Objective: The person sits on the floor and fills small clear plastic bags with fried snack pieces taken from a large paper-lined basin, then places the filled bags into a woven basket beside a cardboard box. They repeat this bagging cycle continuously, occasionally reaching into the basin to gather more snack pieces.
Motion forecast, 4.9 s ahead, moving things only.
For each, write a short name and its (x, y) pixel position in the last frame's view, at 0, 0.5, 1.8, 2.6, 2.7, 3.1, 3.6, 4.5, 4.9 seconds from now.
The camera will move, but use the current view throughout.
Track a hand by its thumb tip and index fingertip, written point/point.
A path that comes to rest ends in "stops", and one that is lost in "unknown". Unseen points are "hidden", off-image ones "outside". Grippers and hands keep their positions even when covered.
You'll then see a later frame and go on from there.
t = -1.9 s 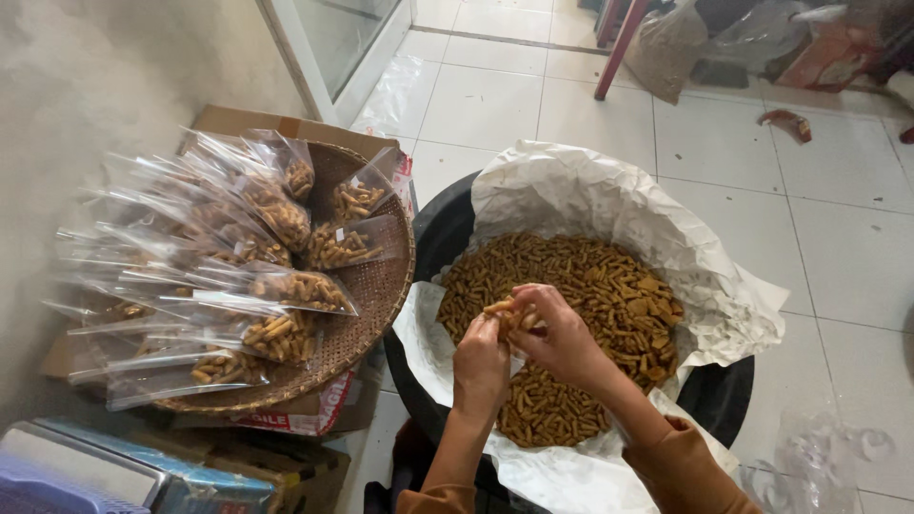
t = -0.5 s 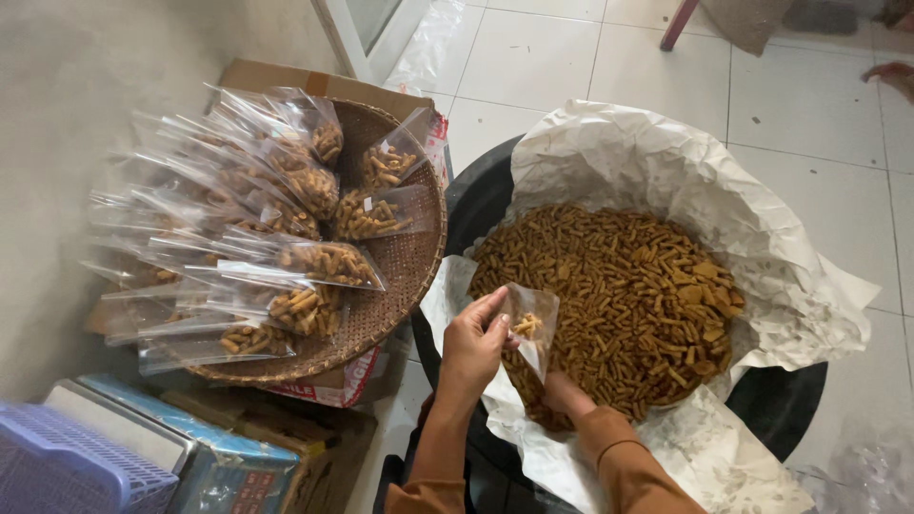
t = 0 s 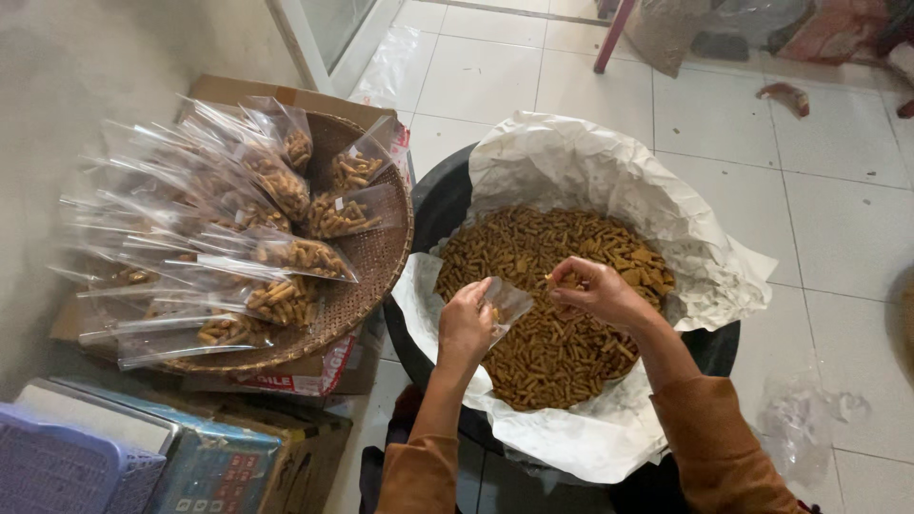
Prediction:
small clear snack bag: (500, 310) (517, 319) (344, 243) (347, 248) (343, 248) (331, 248) stops
filled clear snack bag with white label: (346, 214) (346, 214) (346, 214) (346, 214) (346, 214) (342, 207) (313, 192) (355, 201) (355, 201)
left hand: (489, 300)/(489, 270) (501, 306)/(508, 279) (339, 225)/(324, 202) (327, 194)/(288, 183) (372, 191)/(359, 175) (387, 205)/(388, 204) (276, 169)/(265, 168) outside (525, 512)/(525, 494)
right hand: (551, 293)/(550, 286) (581, 299)/(576, 283) (593, 393)/(589, 366) (582, 396)/(572, 363) (580, 397)/(571, 363) (576, 398)/(565, 363) (564, 400)/(556, 366) (578, 404)/(567, 372) (599, 409)/(590, 378)

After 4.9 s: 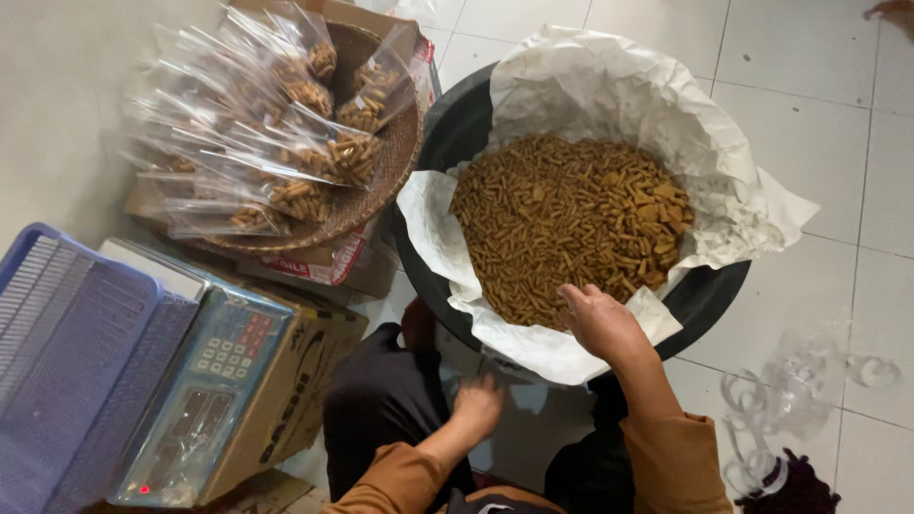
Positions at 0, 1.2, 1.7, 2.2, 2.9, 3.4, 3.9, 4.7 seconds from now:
left hand: (497, 405)/(500, 392) (528, 372)/(537, 354) (531, 340)/(532, 339) (547, 331)/(550, 325) (544, 335)/(544, 331) (543, 335)/(541, 335) (547, 342)/(545, 342) (558, 342)/(554, 341)

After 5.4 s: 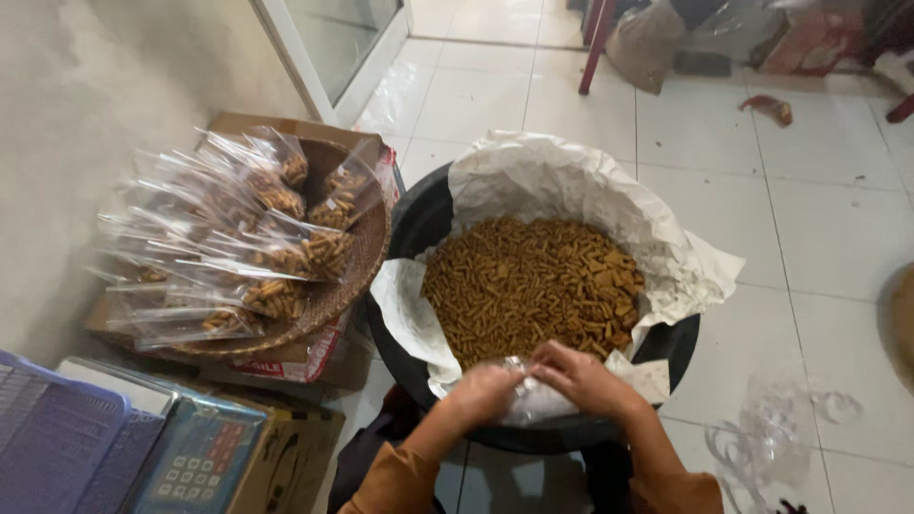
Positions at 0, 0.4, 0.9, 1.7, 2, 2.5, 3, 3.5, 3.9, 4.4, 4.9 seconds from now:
small clear bag with white label: hidden (498, 341) (498, 332) (479, 305) (467, 310) (491, 319) (533, 345) (486, 309) (524, 320) (539, 339) (479, 293)
long clear plastic sleeve: (526, 388) (538, 352) (539, 342) (573, 309) (674, 298) hidden hidden hidden hidden hidden hidden
left hand: (512, 391)/(513, 391) (477, 323)/(483, 331) (470, 319)/(476, 323) (424, 297)/(431, 297) (432, 296)/(424, 305) (463, 295)/(460, 306) (520, 316)/(508, 325) (522, 321)/(507, 312) (557, 354)/(527, 316) (525, 333)/(521, 328) (468, 287)/(467, 278)
right hand: (538, 374)/(539, 364) (580, 359)/(583, 339) (603, 346)/(604, 338) (680, 303)/(688, 301) (778, 340)/(792, 336) (779, 448)/(789, 453) (574, 367)/(577, 353) (507, 378)/(518, 343) (541, 345)/(555, 338) (558, 343)/(569, 343) (570, 269)/(574, 267)

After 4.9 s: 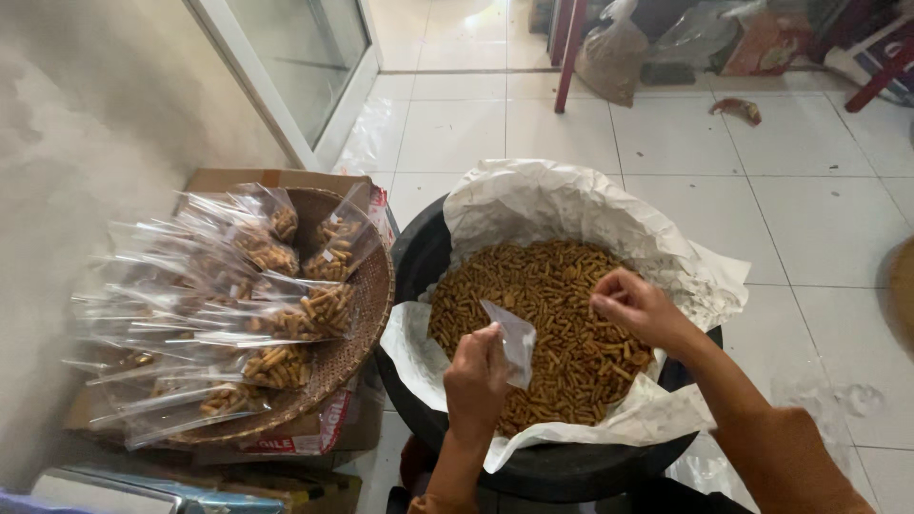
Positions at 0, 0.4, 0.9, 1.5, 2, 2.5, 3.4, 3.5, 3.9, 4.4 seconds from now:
small clear bag with white label: (511, 343) (465, 324) (452, 311) (444, 316) (448, 318) (489, 338) (529, 384) (527, 383) (524, 374) (492, 356)
left hand: (498, 338)/(495, 328) (447, 320)/(442, 313) (438, 309)/(431, 304) (433, 319)/(428, 313) (437, 318)/(431, 307) (476, 324)/(477, 301) (520, 356)/(522, 348) (518, 349)/(518, 345) (511, 350)/(511, 341) (473, 338)/(472, 324)
right hand: (597, 302)/(598, 298) (524, 324)/(528, 306) (477, 384)/(466, 366) (459, 320)/(459, 288) (493, 426)/(479, 408) (492, 420)/(476, 411) (533, 360)/(540, 337) (532, 360)/(540, 337) (540, 353)/(523, 346) (535, 317)/(537, 315)

